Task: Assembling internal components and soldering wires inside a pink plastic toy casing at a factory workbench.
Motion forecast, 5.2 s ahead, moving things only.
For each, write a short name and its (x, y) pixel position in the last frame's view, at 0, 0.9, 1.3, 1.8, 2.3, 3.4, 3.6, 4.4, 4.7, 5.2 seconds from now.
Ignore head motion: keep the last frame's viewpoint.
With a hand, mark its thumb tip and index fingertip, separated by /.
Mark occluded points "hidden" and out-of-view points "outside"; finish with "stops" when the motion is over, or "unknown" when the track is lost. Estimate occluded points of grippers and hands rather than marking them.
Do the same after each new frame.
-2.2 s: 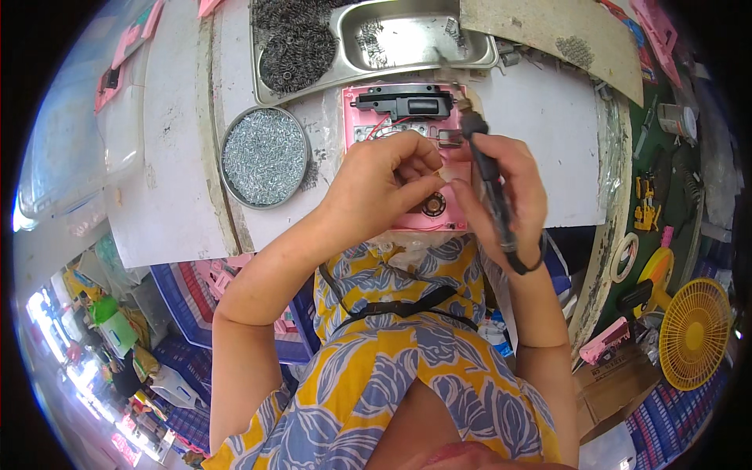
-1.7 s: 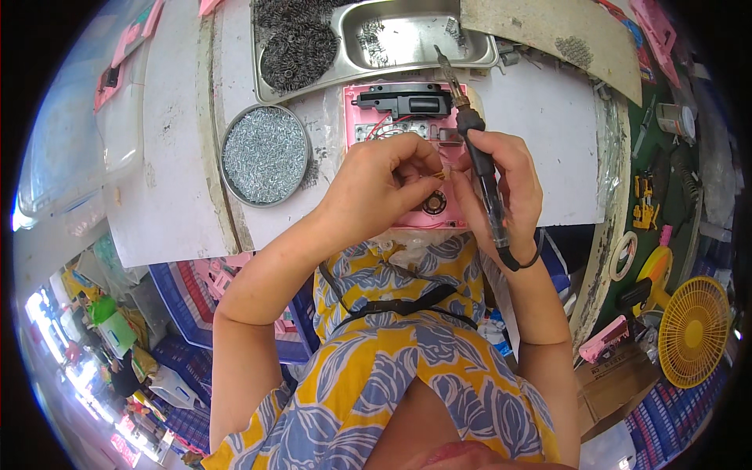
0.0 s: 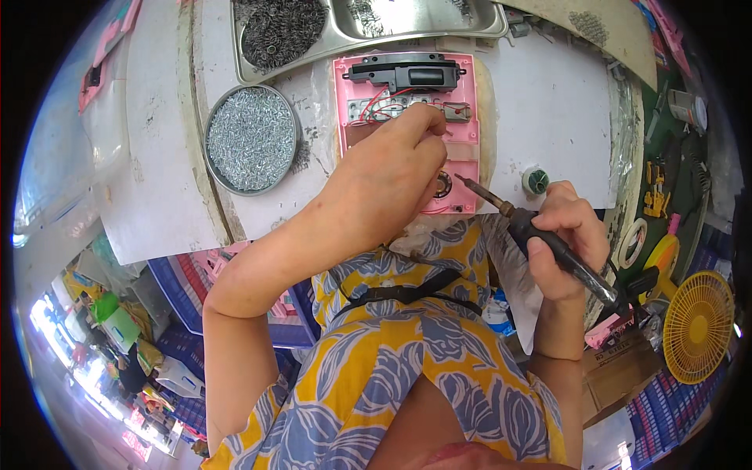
black soldering iron: (544, 243) (544, 246) (542, 248) (606, 253) (691, 301) hidden hidden hidden hidden hidden
left hand: (430, 173)/(436, 161) (431, 177)/(441, 168) (425, 183)/(439, 174) (422, 187)/(436, 176) (425, 171)/(435, 163) (438, 127)/(455, 111) (417, 115)/(427, 102) (415, 135)/(439, 112) (405, 159)/(431, 120) (368, 199)/(432, 140)
right hand: (529, 238)/(543, 223) (527, 243)/(540, 224) (523, 243)/(534, 226) (605, 257)/(614, 239) (699, 293)/(700, 293) (472, 193)/(475, 171) (488, 140)/(499, 133) (464, 138)/(472, 128) (572, 79)/(579, 80) unknown

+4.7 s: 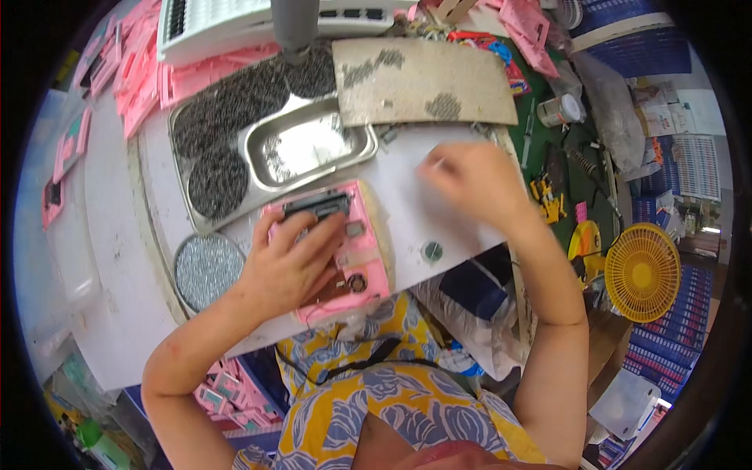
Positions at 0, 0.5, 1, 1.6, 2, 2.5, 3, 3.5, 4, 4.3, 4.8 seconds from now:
pink plastic back cover: hidden hidden (556, 121) (334, 251) (320, 259) (311, 261) (311, 261) (311, 261) (311, 261) (322, 250) (319, 252)
gray electric screwdriver: (295, 23) hidden hidden hidden hidden hidden hidden (456, 311) (464, 323) (500, 314) (489, 324)
left hand: (327, 270)/(336, 237) (309, 305)/(342, 250) (325, 291)/(345, 232) (322, 265)/(274, 208) (307, 283)/(267, 242) (272, 286)/(262, 260) (212, 258)/(207, 265) (335, 304)/(333, 300) (352, 305)/(346, 293) (351, 294)/(354, 275) (360, 297)/(365, 281)
right hand: (435, 163)/(443, 159) (538, 49)/(543, 42) (619, 137)/(601, 83) (385, 261)/(406, 195) (368, 262)/(358, 220) (374, 246)/(361, 218) (208, 49)/(232, 8) (375, 380)/(358, 321) (419, 377)/(405, 317) (465, 345)/(456, 296) (466, 349)/(459, 300)

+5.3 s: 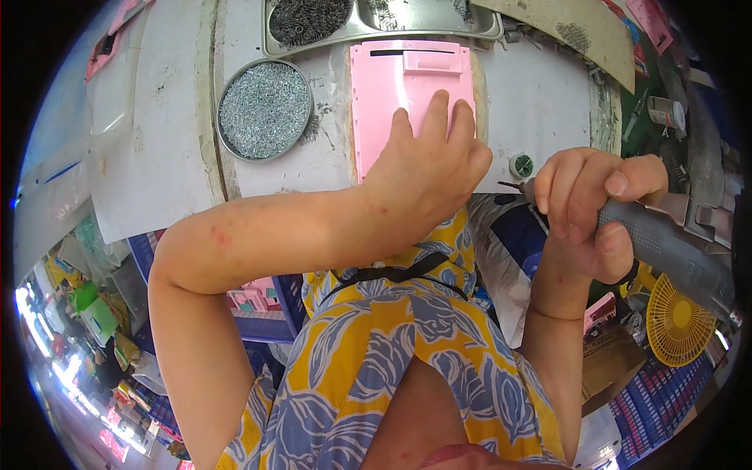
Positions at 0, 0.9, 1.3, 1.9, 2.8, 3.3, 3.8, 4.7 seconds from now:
gray electric screwdriver: (635, 233) (629, 201) (606, 109) hidden hidden hidden outside (607, 225)
left hand: (443, 171)/(456, 145) (351, 166)/(337, 142) (376, 187)/(357, 173) (384, 181)/(357, 160) (389, 187)/(396, 170) (261, 160)/(249, 151) (272, 104)/(264, 110) (438, 161)/(425, 158)
right hand: (610, 243)/(617, 175) (620, 247)/(630, 169) (619, 92)/(597, 12) (383, 153)/(362, 113) (391, 166)/(376, 138) (385, 170)/(368, 142) unknown

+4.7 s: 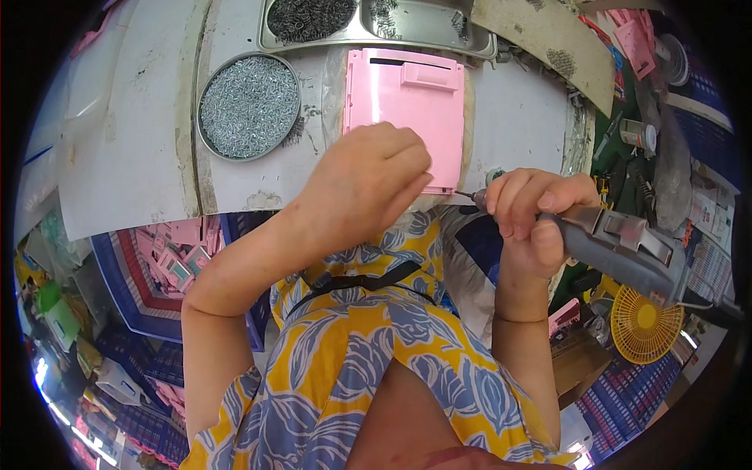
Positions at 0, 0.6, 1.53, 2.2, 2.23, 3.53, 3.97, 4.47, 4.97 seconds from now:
gray electric screwdriver: (587, 241) (618, 257) (595, 156) (637, 211) (634, 210) (628, 179) (593, 74) (612, 74) (559, 117)
left hand: (426, 174)/(416, 170) (444, 199)/(446, 188) (435, 157)/(427, 150) (464, 165)/(455, 162) (465, 166)/(455, 162) (444, 157)/(449, 143) (263, 111)/(256, 103) (271, 95)/(256, 101) (376, 164)/(372, 144)
right hand: (537, 234)/(551, 200) (600, 295)/(596, 236) (545, 138)/(551, 110) (671, 264)/(657, 194) (669, 263)/(653, 194) (640, 225)/(618, 159) (544, 41)/(551, 35) (608, 56)/(585, 24) (583, 189)/(523, 88)

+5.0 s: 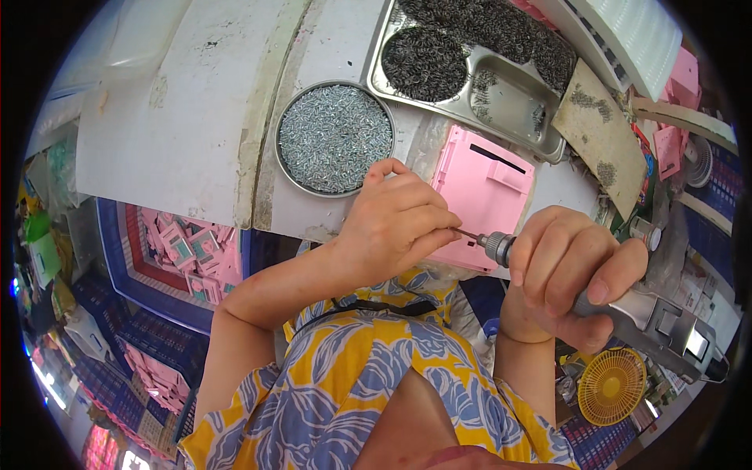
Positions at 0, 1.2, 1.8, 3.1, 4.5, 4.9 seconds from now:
gray electric screwdriver: (605, 300) (619, 205) (574, 232) (533, 343) (649, 343) (673, 323)
left hand: (445, 237)/(452, 224) (404, 173)/(399, 168) (377, 157)/(374, 144) (406, 214)/(426, 200) (238, 24)/(230, 28) unknown
right hand: (601, 359)/(600, 293) (610, 194)/(592, 150) (533, 220)/(533, 182) (505, 341)/(518, 291) (625, 341)/(638, 271) (633, 307)/(644, 267)

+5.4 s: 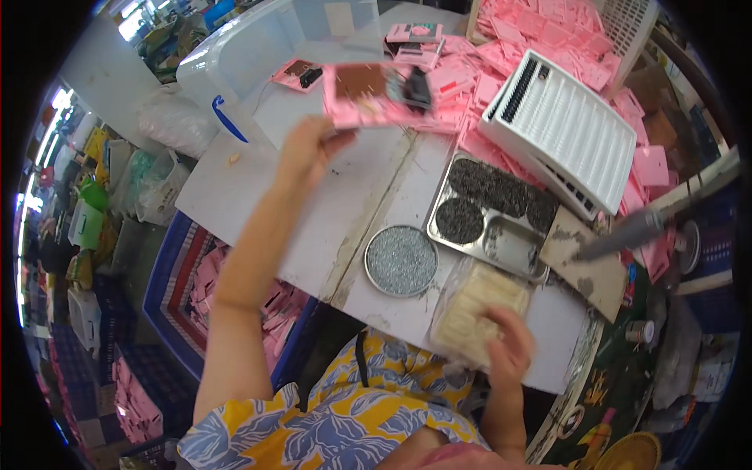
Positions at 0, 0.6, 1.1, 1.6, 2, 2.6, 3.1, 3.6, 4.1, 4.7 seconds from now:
pink toy casing with circuit board: (378, 96) (492, 313) stops
small round black buzzer: hidden hidden hidden hidden hidden hidden (539, 76) (531, 184) (484, 341) (485, 344)
left hand: (325, 115)/(337, 114) (443, 355)/(457, 345) (449, 356)/(456, 344) (445, 370)/(459, 363) (419, 358)/(416, 354) (439, 355)/(461, 347) (436, 362)/(452, 355) (434, 357)/(450, 348) (435, 350)/(452, 343) (435, 349)/(450, 340)
right hand: (485, 343)/(490, 306) (513, 315)/(514, 321) (519, 381)/(521, 381) (469, 375)/(478, 352) (444, 355)/(449, 343) (596, 261)/(598, 259) (538, 77)/(538, 71) unknown

